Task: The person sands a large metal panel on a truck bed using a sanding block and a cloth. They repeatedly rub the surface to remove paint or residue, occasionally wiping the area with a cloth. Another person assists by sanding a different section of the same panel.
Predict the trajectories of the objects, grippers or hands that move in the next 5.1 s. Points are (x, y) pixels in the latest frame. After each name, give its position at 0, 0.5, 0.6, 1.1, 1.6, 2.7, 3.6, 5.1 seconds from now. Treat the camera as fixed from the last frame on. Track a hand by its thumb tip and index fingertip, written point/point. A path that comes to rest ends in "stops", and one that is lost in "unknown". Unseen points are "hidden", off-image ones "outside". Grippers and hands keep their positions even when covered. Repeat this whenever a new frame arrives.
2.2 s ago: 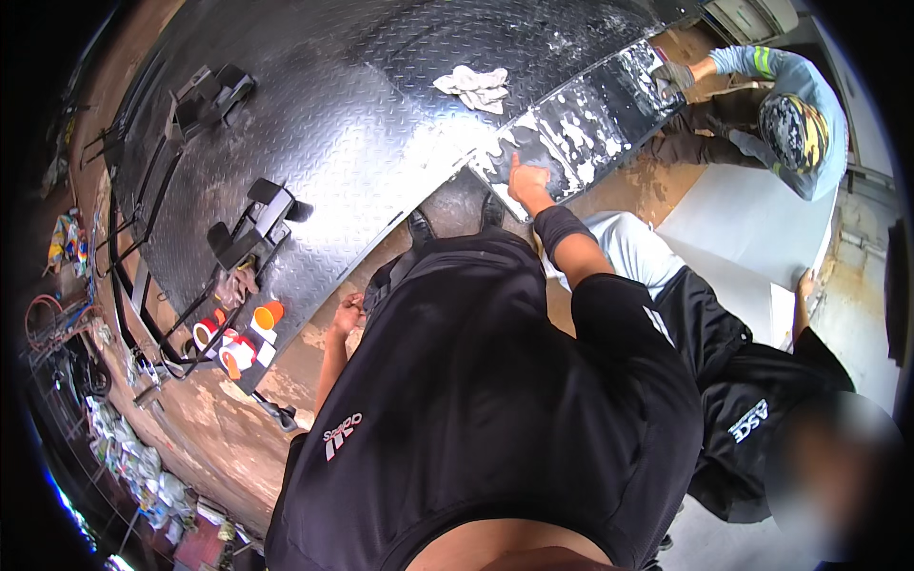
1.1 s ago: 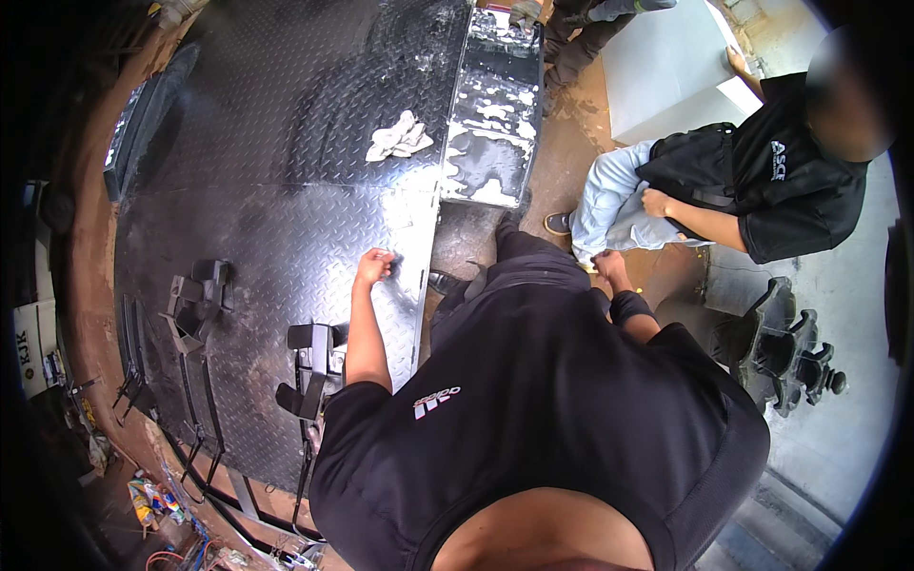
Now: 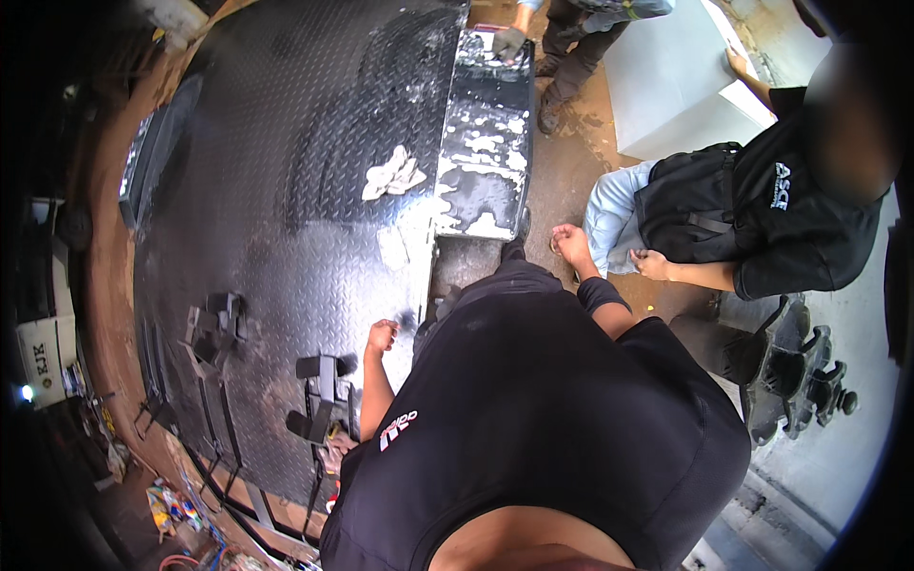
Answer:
left hand: (395, 325)/(398, 326) (409, 340)/(411, 344) (408, 341)/(411, 347) (421, 328)/(422, 331) (422, 327)/(424, 331) (426, 327)/(427, 328) (426, 329)/(426, 330) (430, 335)/(430, 336)
right hand: (555, 234)/(554, 231) (562, 263)/(560, 263) (557, 269)/(554, 269) (555, 249)/(553, 249) (558, 261)/(556, 261) (555, 256)/(552, 257) stops

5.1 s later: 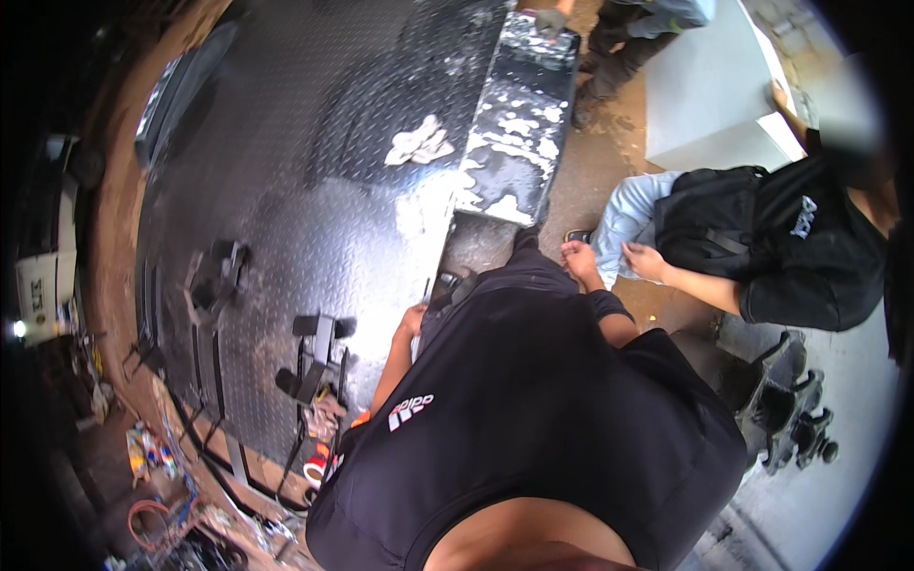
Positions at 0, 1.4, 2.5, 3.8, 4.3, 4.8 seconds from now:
left hand: (432, 309)/(432, 310) (449, 345)/(452, 349) (465, 356)/(468, 348) (473, 376)/(474, 365) (475, 368)/(474, 358) (476, 365)/(473, 359)
right hand: (565, 249)/(561, 248) (536, 84)/(542, 68) (538, 81)/(542, 70) (562, 79)/(552, 62) (562, 75)/(555, 59) (556, 73)/(549, 57)

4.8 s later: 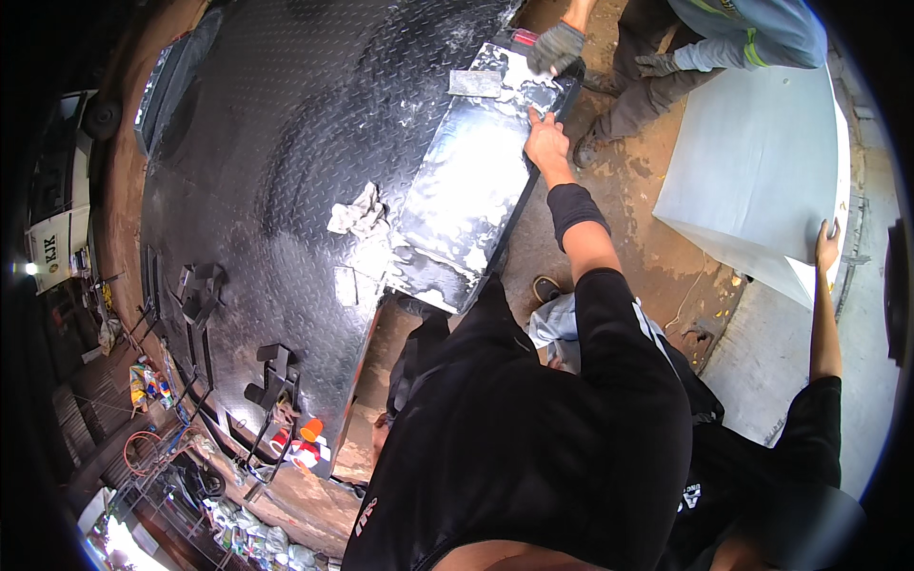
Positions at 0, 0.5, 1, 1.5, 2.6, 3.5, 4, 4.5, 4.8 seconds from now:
right hand: (539, 135)/(535, 110) (544, 140)/(540, 113) (542, 138)/(535, 109) (544, 137)/(538, 107) (541, 136)/(535, 109) (547, 140)/(544, 115) (542, 139)/(548, 111) (549, 140)/(552, 116) (549, 141)/(551, 120)

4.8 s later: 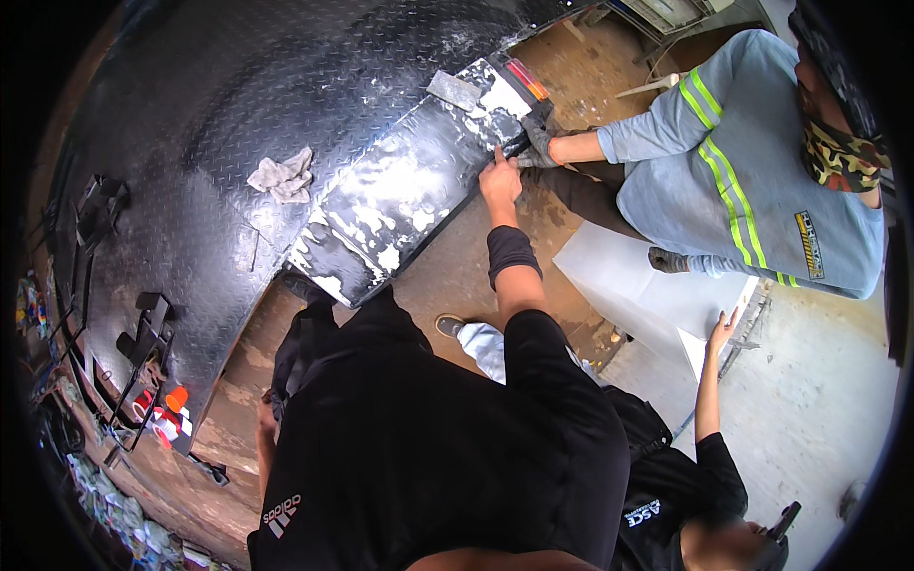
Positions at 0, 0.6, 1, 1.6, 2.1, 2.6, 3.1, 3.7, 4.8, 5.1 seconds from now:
left hand: (280, 397)/(281, 389) (268, 386)/(274, 384) (274, 361)/(276, 365) (322, 364)/(323, 368) (312, 372)/(316, 374) (354, 394)/(357, 396) (358, 390)/(362, 391) (374, 396)/(377, 392) (369, 390)/(372, 385) (376, 393)/(380, 389)
right hand: (488, 165)/(497, 147) (486, 164)/(492, 149) (487, 199)/(483, 196) (507, 300)/(503, 299) (476, 183)/(476, 179) (484, 174)/(495, 150) (476, 171)/(494, 139) (475, 172)/(493, 139) (478, 174)/(487, 140) (484, 173)/(492, 142)

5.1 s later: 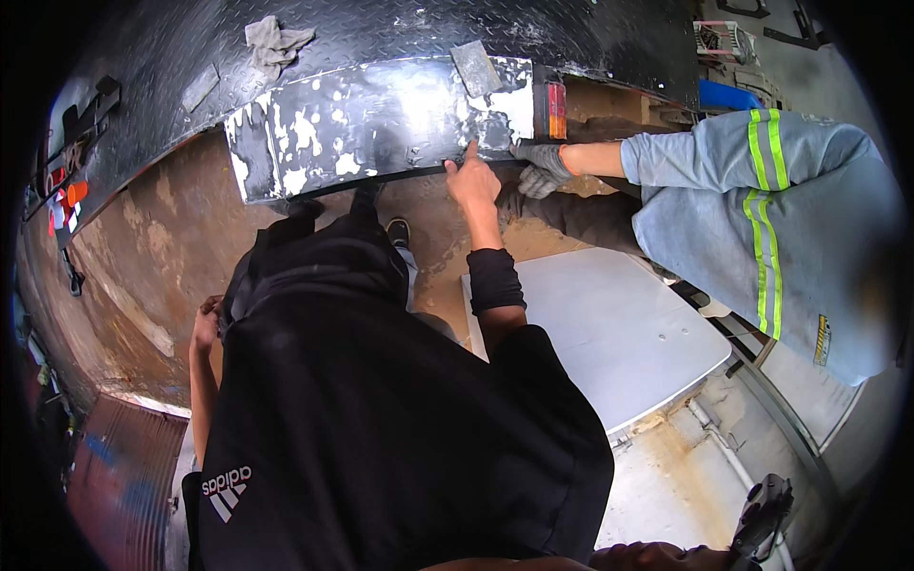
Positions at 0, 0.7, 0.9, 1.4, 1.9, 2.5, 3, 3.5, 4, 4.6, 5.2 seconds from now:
left hand: (221, 300)/(227, 299) (225, 292)/(230, 292) (230, 299)/(234, 296) (233, 300)/(238, 298) (234, 300)/(239, 297) (239, 304)/(242, 300) stops
right hand: (446, 164)/(479, 142) (469, 173)/(503, 159) (466, 185)/(498, 169) (468, 171)/(497, 153) (465, 160)/(491, 138) (456, 163)/(489, 138) (451, 170)/(485, 144) (454, 168)/(485, 135) (453, 173)/(480, 139) (458, 168)/(491, 135) (453, 172)/(484, 141)

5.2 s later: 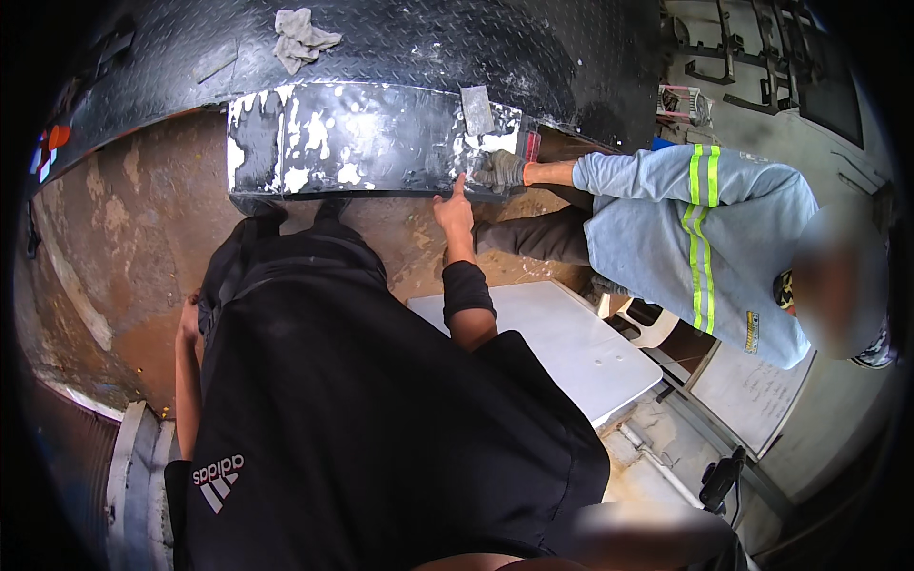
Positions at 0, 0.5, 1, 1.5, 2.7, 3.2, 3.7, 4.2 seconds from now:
gray rectangular sanding block: (216, 60) (216, 60) (216, 60) (216, 60) (224, 70) (226, 61) (218, 83) (292, 131)
left hand: (211, 297)/(214, 290) (208, 285)/(212, 283) (211, 285)/(215, 285) (201, 276)/(207, 276) (222, 95)/(214, 88) (222, 74)/(215, 78) (235, 93)/(233, 92) (300, 145)/(313, 129)
right hand: (438, 199)/(469, 174) (442, 194)/(473, 173) (445, 194)/(472, 173) (439, 207)/(446, 212) (351, 325)/(352, 333) (341, 287)/(345, 298) (320, 249)/(330, 254) (332, 139)/(354, 140)

